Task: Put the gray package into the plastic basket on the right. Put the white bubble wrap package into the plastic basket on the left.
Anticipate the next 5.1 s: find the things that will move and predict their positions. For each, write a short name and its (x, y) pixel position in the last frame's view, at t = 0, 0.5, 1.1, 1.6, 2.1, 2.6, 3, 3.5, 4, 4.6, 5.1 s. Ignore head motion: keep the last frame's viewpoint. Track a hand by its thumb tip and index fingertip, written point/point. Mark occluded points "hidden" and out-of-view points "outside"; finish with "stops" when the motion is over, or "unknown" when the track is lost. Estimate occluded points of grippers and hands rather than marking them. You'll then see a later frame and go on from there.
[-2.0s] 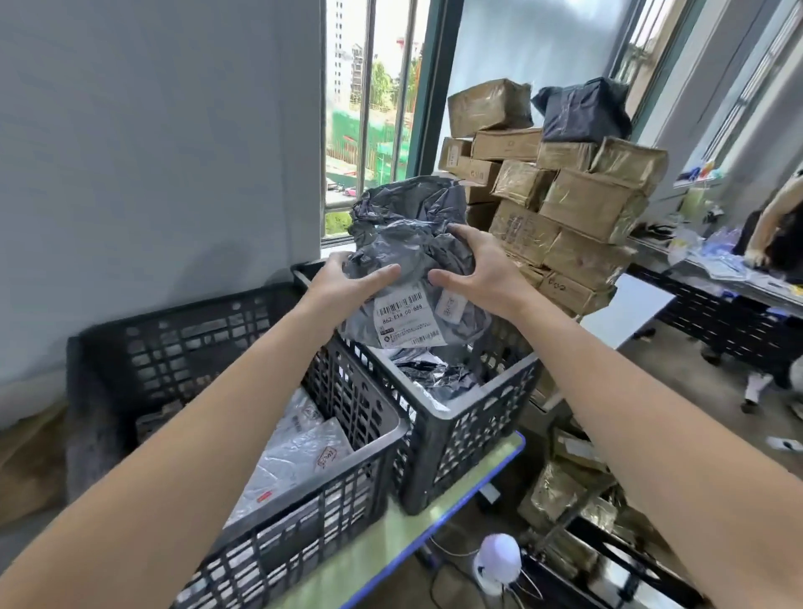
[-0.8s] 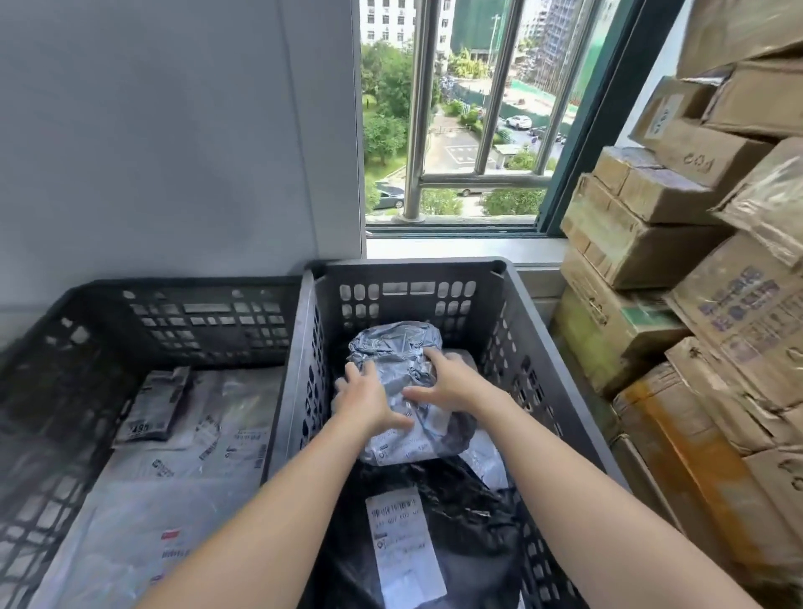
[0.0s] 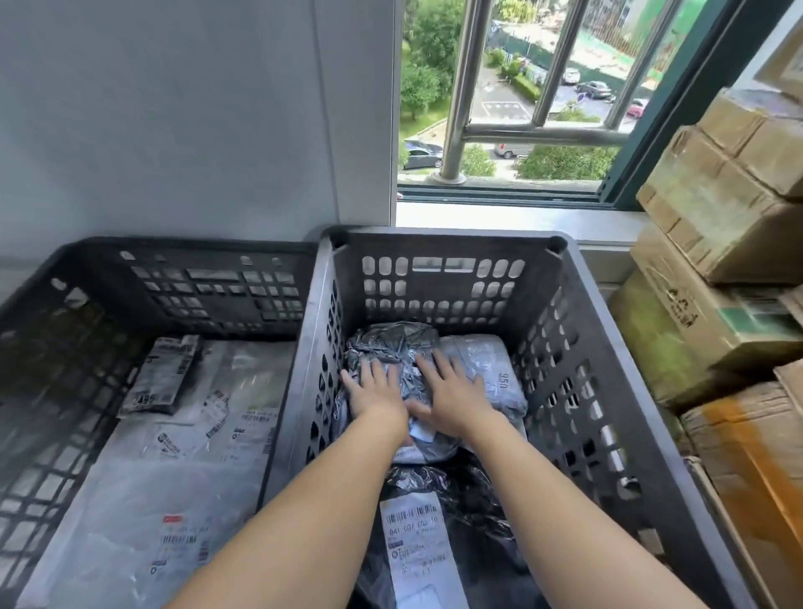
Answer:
gray plastic package: (399, 387) (424, 412) stops
left hand: (409, 434)/(387, 356) (422, 371)/(400, 262) outside outside outside outside outside outside outside outside outside
right hand: (404, 400)/(418, 351) (434, 338)/(451, 271) outside outside outside outside outside outside outside outside outside

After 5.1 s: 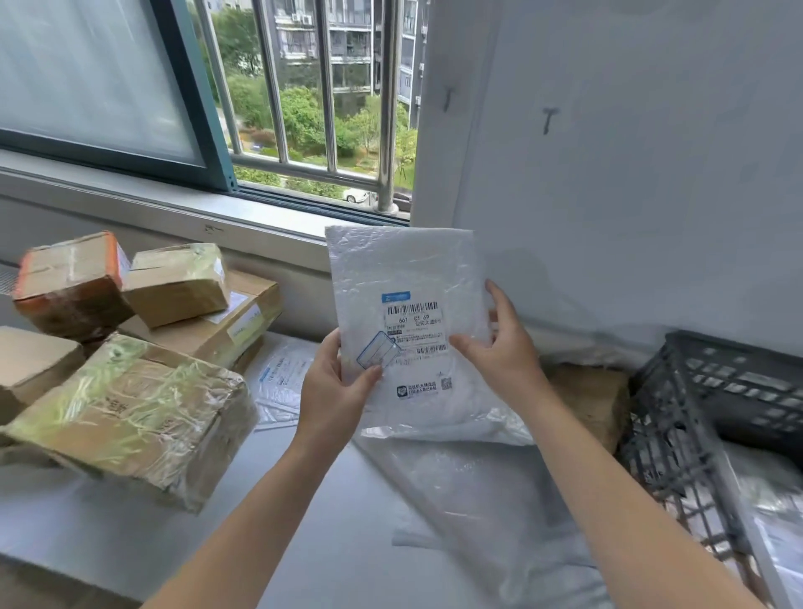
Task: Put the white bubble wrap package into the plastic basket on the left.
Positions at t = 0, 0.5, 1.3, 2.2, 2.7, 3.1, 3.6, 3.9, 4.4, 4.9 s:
white bubble mailer with blue logo: (412, 329) (390, 317) (474, 324) outside outside outside (759, 492) (750, 493) (775, 492) (775, 492)
left hand: (380, 371)/(365, 332) (356, 357)/(339, 316) (432, 366)/(420, 323) outside outside outside/(742, 453) (772, 534)/(728, 467) (763, 536)/(726, 469) outside/(752, 432) outside/(783, 343)
right hand: (447, 335)/(485, 280) (428, 318)/(476, 266) (523, 337)/(602, 284) outside outside outside (759, 515)/(760, 479) (747, 513)/(760, 477) (787, 485)/(787, 440) outside

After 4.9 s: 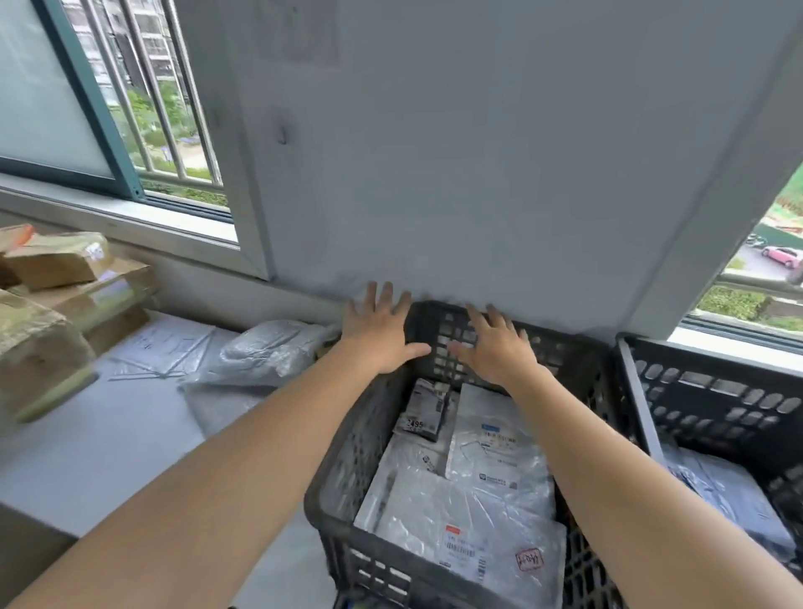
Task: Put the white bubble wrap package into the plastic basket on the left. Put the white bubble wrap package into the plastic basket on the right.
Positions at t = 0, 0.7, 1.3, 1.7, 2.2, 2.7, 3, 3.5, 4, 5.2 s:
white bubble mailer with blue logo: (163, 345) (163, 345) (163, 345) (163, 345) (163, 345) (189, 322) (185, 284) (179, 257) (176, 249) (137, 215)
left hand: (429, 341)/(405, 285) (75, 381)/(47, 328) (108, 372)/(94, 343) (167, 356)/(157, 339) (181, 365)/(168, 347) (154, 340)/(161, 337) (143, 298)/(149, 292) (134, 270)/(121, 239) (122, 240)/(102, 213) (79, 208)/(59, 190)
right hand: (449, 340)/(470, 300) (127, 367)/(159, 310) (141, 352)/(164, 318) (183, 351)/(197, 325) (191, 356)/(208, 334) (178, 307)/(184, 315) (179, 284)/(181, 284) (189, 260)/(221, 250) (181, 237)/(209, 213) (139, 194)/(154, 184)

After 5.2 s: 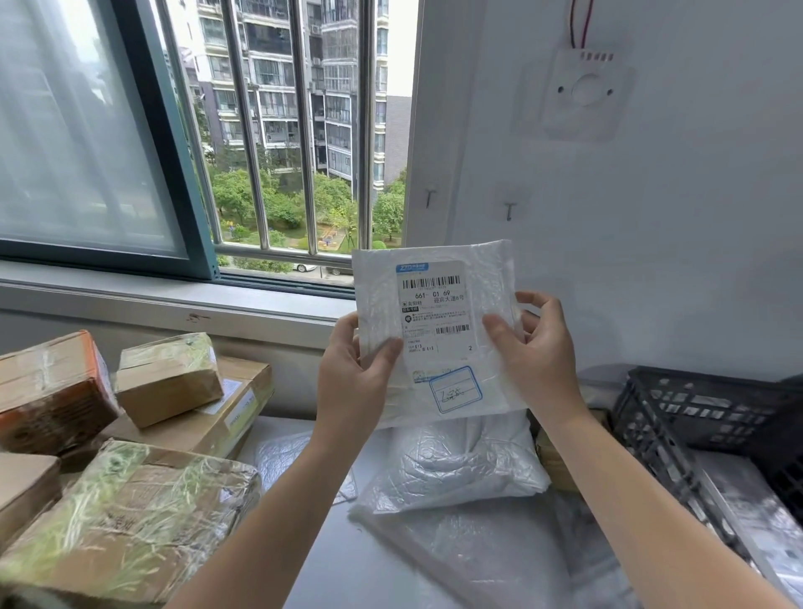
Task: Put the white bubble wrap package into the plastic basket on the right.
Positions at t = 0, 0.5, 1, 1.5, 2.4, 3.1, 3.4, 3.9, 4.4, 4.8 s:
white bubble mailer with blue logo: (438, 331) (409, 331) (607, 379) outside outside outside outside outside outside outside
left hand: (398, 338)/(383, 319) (375, 339)/(359, 319) (552, 374)/(538, 349) outside outside outside outside outside outside outside
right hand: (486, 312)/(515, 299) (463, 315)/(491, 301) (670, 364)/(709, 352) outside outside outside outside outside outside outside

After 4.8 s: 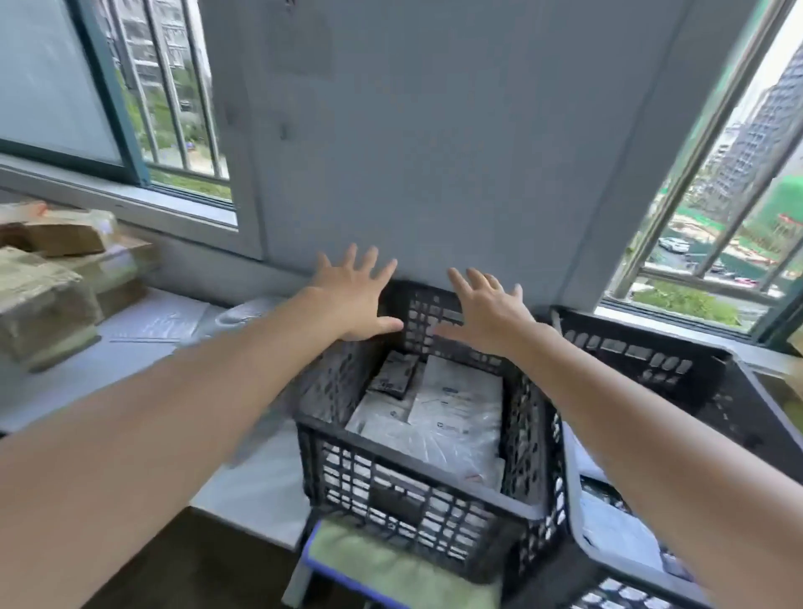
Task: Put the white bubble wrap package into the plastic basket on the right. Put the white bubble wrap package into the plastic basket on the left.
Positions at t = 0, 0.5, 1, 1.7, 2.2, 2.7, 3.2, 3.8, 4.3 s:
white bubble mailer marked 6397: (157, 318) (157, 318) (157, 318) (157, 318) (155, 312) (151, 268) (161, 252) (172, 238) (164, 247)
left hand: (405, 320)/(396, 254) (125, 349)/(107, 292) (115, 331)/(98, 294) (146, 339)/(132, 318) (143, 340)/(136, 322) (145, 285)/(128, 266) (141, 256)/(144, 252) (142, 234)/(145, 241) (149, 224)/(150, 220)
right hand: (430, 325)/(451, 262) (172, 344)/(197, 280) (145, 323)/(177, 289) (171, 322)/(192, 317) (178, 323)/(189, 326) (194, 278)/(193, 275) (212, 273)/(204, 257) (220, 239)/(228, 255) (194, 237)/(203, 230)

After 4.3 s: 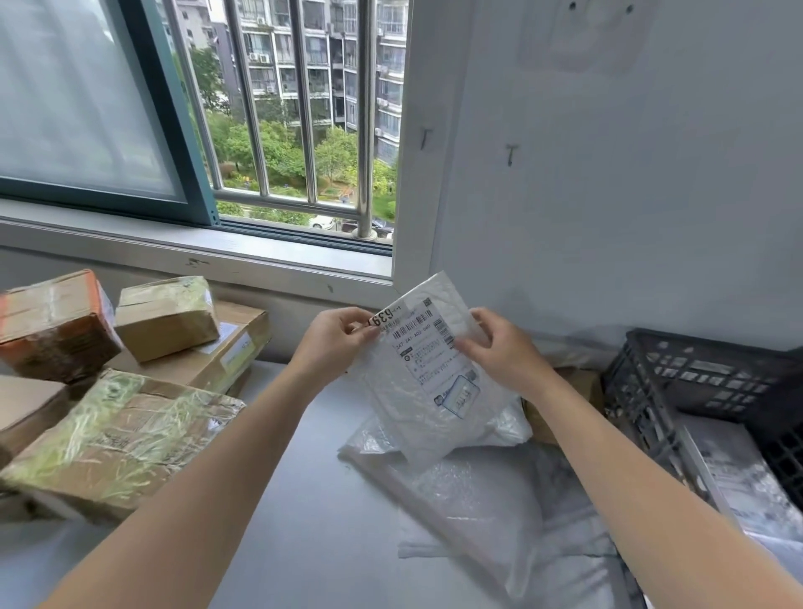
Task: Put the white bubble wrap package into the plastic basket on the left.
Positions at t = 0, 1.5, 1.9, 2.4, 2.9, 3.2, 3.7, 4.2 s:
white bubble mailer marked 6397: (429, 367) (475, 298) (700, 349) outside (791, 449) (719, 445) (663, 459) (699, 460)
left hand: (379, 327)/(384, 323) (453, 295)/(432, 278) (648, 330)/(618, 303) (798, 360)/(762, 291) (765, 469)/(724, 424) (689, 438)/(662, 408) (667, 506)/(633, 440) (709, 461)/(671, 404)
right hand: (451, 338)/(455, 323) (530, 295)/(554, 275) (751, 331)/(784, 303) outside (788, 450)/(801, 422) (717, 459)/(718, 426) (671, 491)/(665, 441) (697, 461)/(684, 417)

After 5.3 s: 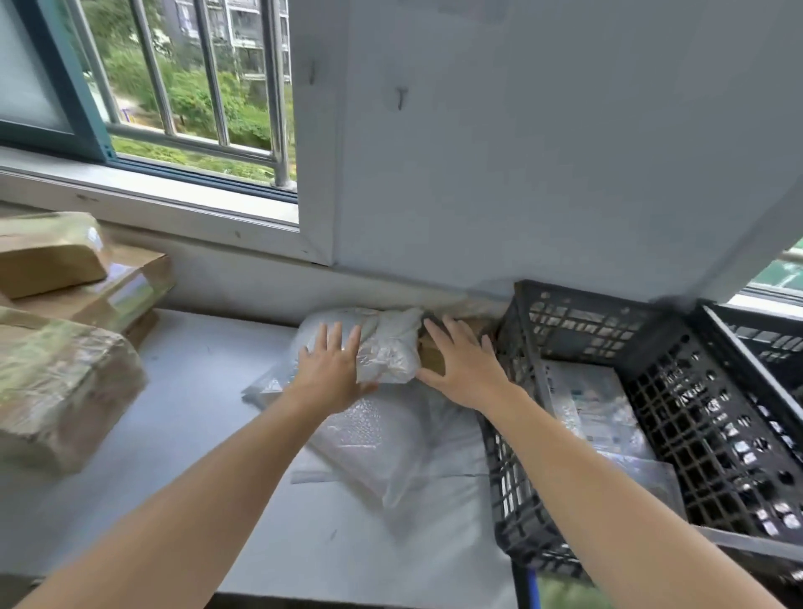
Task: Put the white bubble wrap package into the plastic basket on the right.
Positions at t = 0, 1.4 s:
puffy white plastic package: (364, 345) (317, 252)
left hand: (378, 379)/(354, 321) (311, 272)/(299, 241)
right hand: (418, 368)/(431, 318) (313, 204)/(314, 201)

